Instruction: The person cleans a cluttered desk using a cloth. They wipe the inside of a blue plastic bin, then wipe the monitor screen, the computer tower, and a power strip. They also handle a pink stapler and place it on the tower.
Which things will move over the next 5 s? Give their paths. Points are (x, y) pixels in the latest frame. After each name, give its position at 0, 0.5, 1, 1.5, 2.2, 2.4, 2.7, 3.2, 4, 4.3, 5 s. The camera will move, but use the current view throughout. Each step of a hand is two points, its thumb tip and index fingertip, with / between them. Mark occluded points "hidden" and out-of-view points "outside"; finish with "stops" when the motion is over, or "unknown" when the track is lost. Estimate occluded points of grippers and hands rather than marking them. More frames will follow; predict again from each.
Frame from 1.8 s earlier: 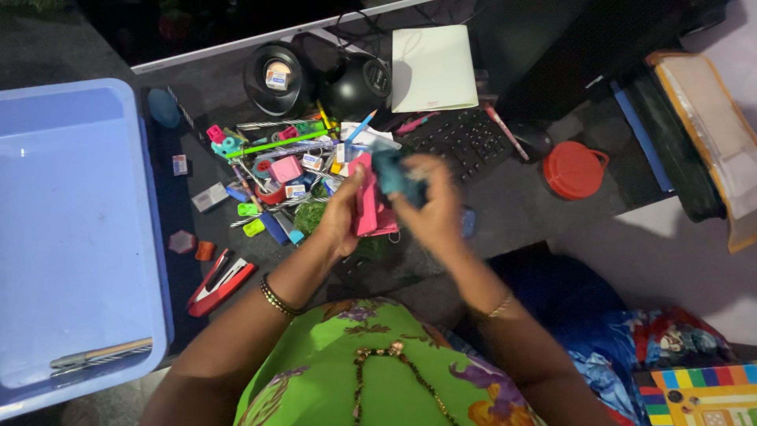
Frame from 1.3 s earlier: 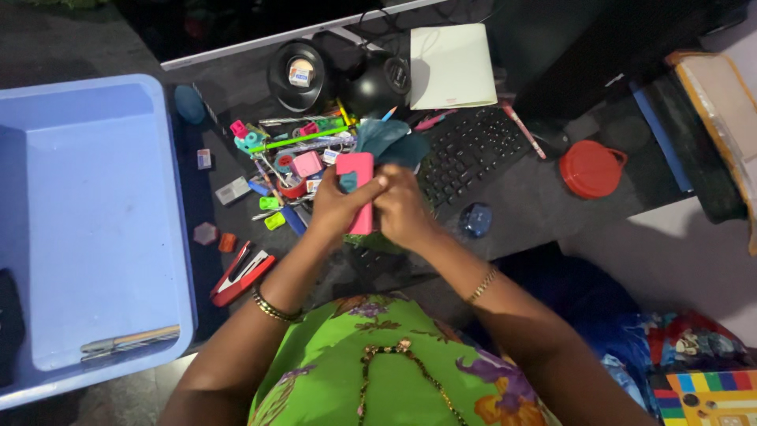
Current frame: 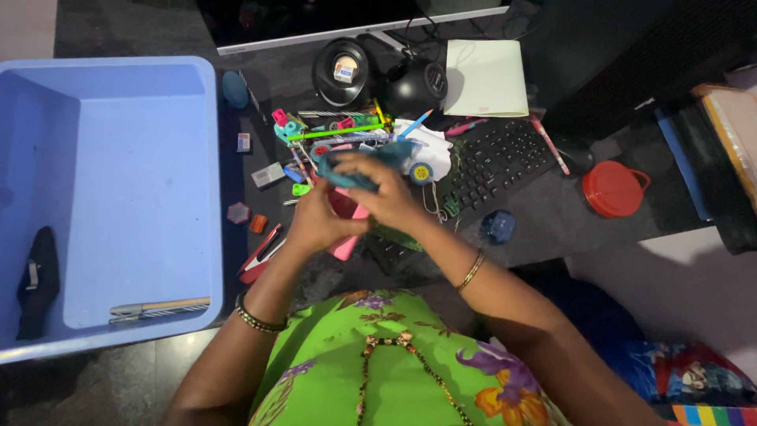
pink hole punch: (347, 221) (348, 210) (341, 214) (304, 196) (332, 216) (320, 187) (317, 195) (296, 195) (298, 190) (297, 187) (334, 201)
teal cloth: (361, 164) (341, 160) (344, 168) (335, 189) (343, 248) (339, 222) (352, 185) (315, 193) (330, 206) (339, 202) (353, 198)
left hand: (367, 226)/(335, 187) (367, 231)/(335, 192) (366, 222)/(331, 188) (324, 186)/(301, 174) (320, 218)/(322, 194) (313, 189)/(305, 179) (319, 201)/(305, 191) (300, 182)/(300, 177) (294, 180)/(291, 170) (291, 174)/(291, 164) (346, 199)/(326, 184)
right hand: (355, 189)/(346, 171) (359, 160)/(351, 163) (367, 167)/(351, 162) (328, 195)/(328, 182) (336, 179)/(334, 179) (366, 166)/(357, 160) (355, 168)/(350, 160) (331, 194)/(320, 182) (340, 190)/(333, 182) (341, 199)/(336, 187) (348, 204)/(349, 194)

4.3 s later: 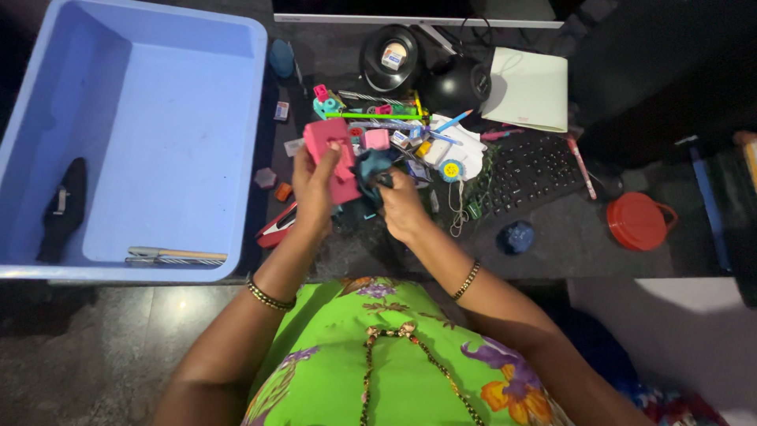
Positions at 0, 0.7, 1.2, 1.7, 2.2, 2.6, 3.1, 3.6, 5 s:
pink hole punch: (332, 160) (365, 180) (359, 184) (342, 185) (345, 202) (359, 219) (354, 243) (363, 246) (487, 174)
teal cloth: (370, 181) (384, 182) (381, 183) (371, 203) (402, 211) (404, 198) (420, 205) (414, 188) (403, 198)
left hand: (330, 145)/(330, 135) (378, 180)/(359, 163) (366, 179)/(360, 164) (345, 179)/(345, 169) (354, 205)/(343, 193) (366, 212)/(350, 216) (360, 253)/(353, 232) (367, 255)/(360, 230) (491, 180)/(498, 136)
right hand: (369, 181)/(366, 168) (374, 187)/(377, 178) (374, 186)/(371, 176) (372, 191)/(364, 180) (403, 179)/(410, 172) (417, 185)/(421, 170) (442, 176)/(442, 159) (441, 161)/(445, 149) (511, 173)/(510, 164)

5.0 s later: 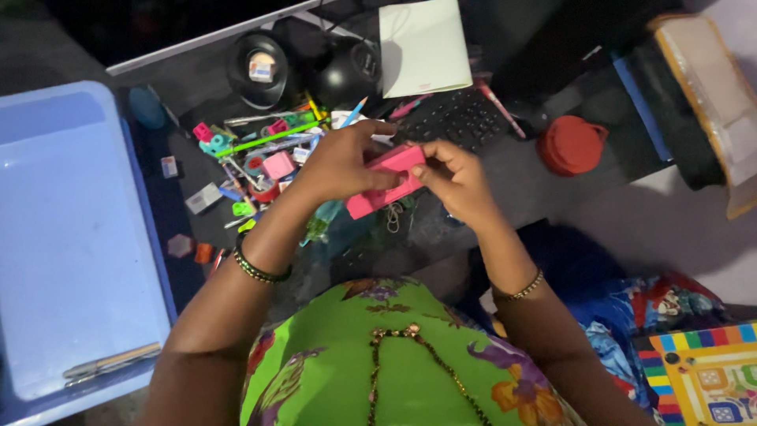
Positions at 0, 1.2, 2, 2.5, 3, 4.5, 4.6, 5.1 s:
pink hole punch: (387, 181) outside outside outside stops
teal cloth: (322, 220) (322, 220) (322, 220) (322, 220) (322, 220) outside outside outside
left hand: (394, 185)/(388, 133) outside outside outside (378, 75)/(381, 55) (110, 5)/outside outside outside
right hand: (413, 167)/(410, 158) outside outside outside (403, 180)/(388, 146) outside outside outside

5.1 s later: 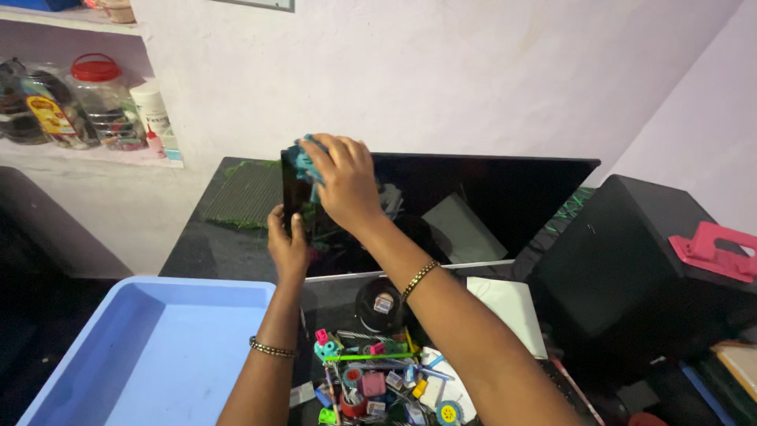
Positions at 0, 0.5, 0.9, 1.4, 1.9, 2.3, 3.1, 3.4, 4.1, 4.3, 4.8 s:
teal cloth: (305, 164) (339, 173) (283, 173) (406, 175) (512, 166) (561, 171) (588, 159) (570, 182) (519, 238) (513, 241) (465, 247)
left hand: (297, 216)/(283, 206) (287, 214)/(289, 209) (290, 216)/(294, 212) (283, 216)/(288, 212) (275, 212)/(280, 211) (277, 212)/(283, 210) (280, 210)/(286, 208) (278, 210)/(286, 212) stops
right hand: (314, 174)/(303, 142) (336, 165)/(338, 151) (289, 173)/(281, 155) (402, 161)/(404, 151) (511, 158)/(510, 150) (562, 164)/(561, 154) (595, 160)/(607, 149) (576, 177)/(593, 175) (521, 239)/(536, 239) (512, 242)/(526, 243) (463, 244)/(466, 243)

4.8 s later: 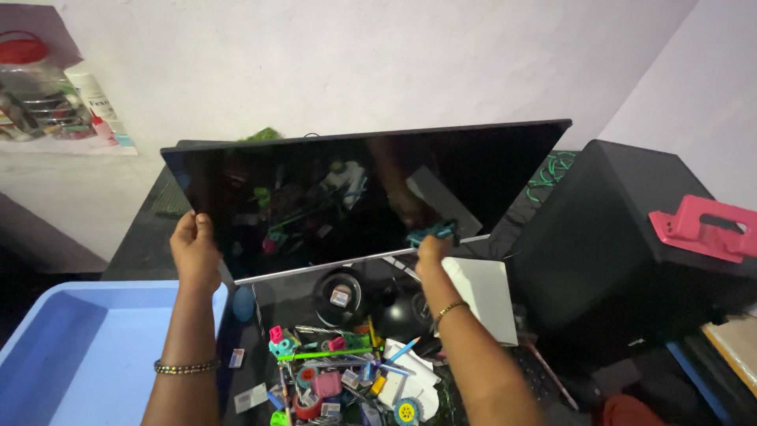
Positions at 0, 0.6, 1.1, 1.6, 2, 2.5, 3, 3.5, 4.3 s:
teal cloth: (433, 234) (340, 223) (209, 191) (319, 174) (277, 183) (369, 182) (453, 156) (380, 175) (507, 129)
left hand: (202, 214)/(211, 210) (216, 214)/(223, 210) (219, 215)/(229, 214) (213, 217)/(221, 210) (210, 217)/(222, 212) (206, 216)/(217, 212) (199, 220)/(209, 222) (198, 215)/(211, 217) (198, 213)/(209, 217)
right hand: (432, 231)/(437, 229) (321, 237)/(355, 217) (228, 220)/(210, 198) (311, 190)/(329, 157) (289, 197)/(265, 173) (354, 192)/(387, 167) (447, 154)/(486, 139) (368, 192)/(388, 160) (505, 128)/(542, 115)

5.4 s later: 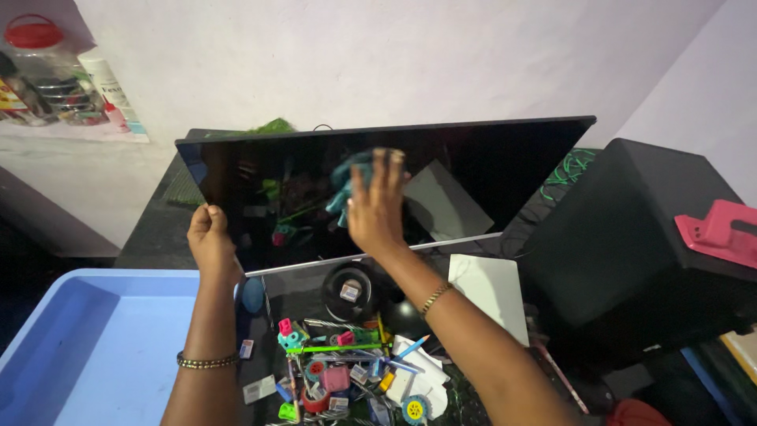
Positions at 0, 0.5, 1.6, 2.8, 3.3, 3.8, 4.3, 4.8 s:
teal cloth: (352, 182) (292, 200) (234, 180) (268, 180) (278, 202) (283, 215) (257, 226) (263, 241)
left hand: (216, 204)/(225, 208) (225, 207)/(236, 201) (229, 208)/(242, 200) (232, 207)/(249, 202) (224, 216)/(246, 210) (243, 232)/(251, 220) (234, 230)/(251, 221) (213, 232)/(241, 223)
right hand: (350, 197)/(363, 160) (304, 219)/(284, 189) (234, 219)/(212, 187) (267, 198)/(259, 165) (280, 228)/(267, 197) (278, 238)/(271, 224) (261, 238)/(258, 232) (264, 253)/(262, 246)

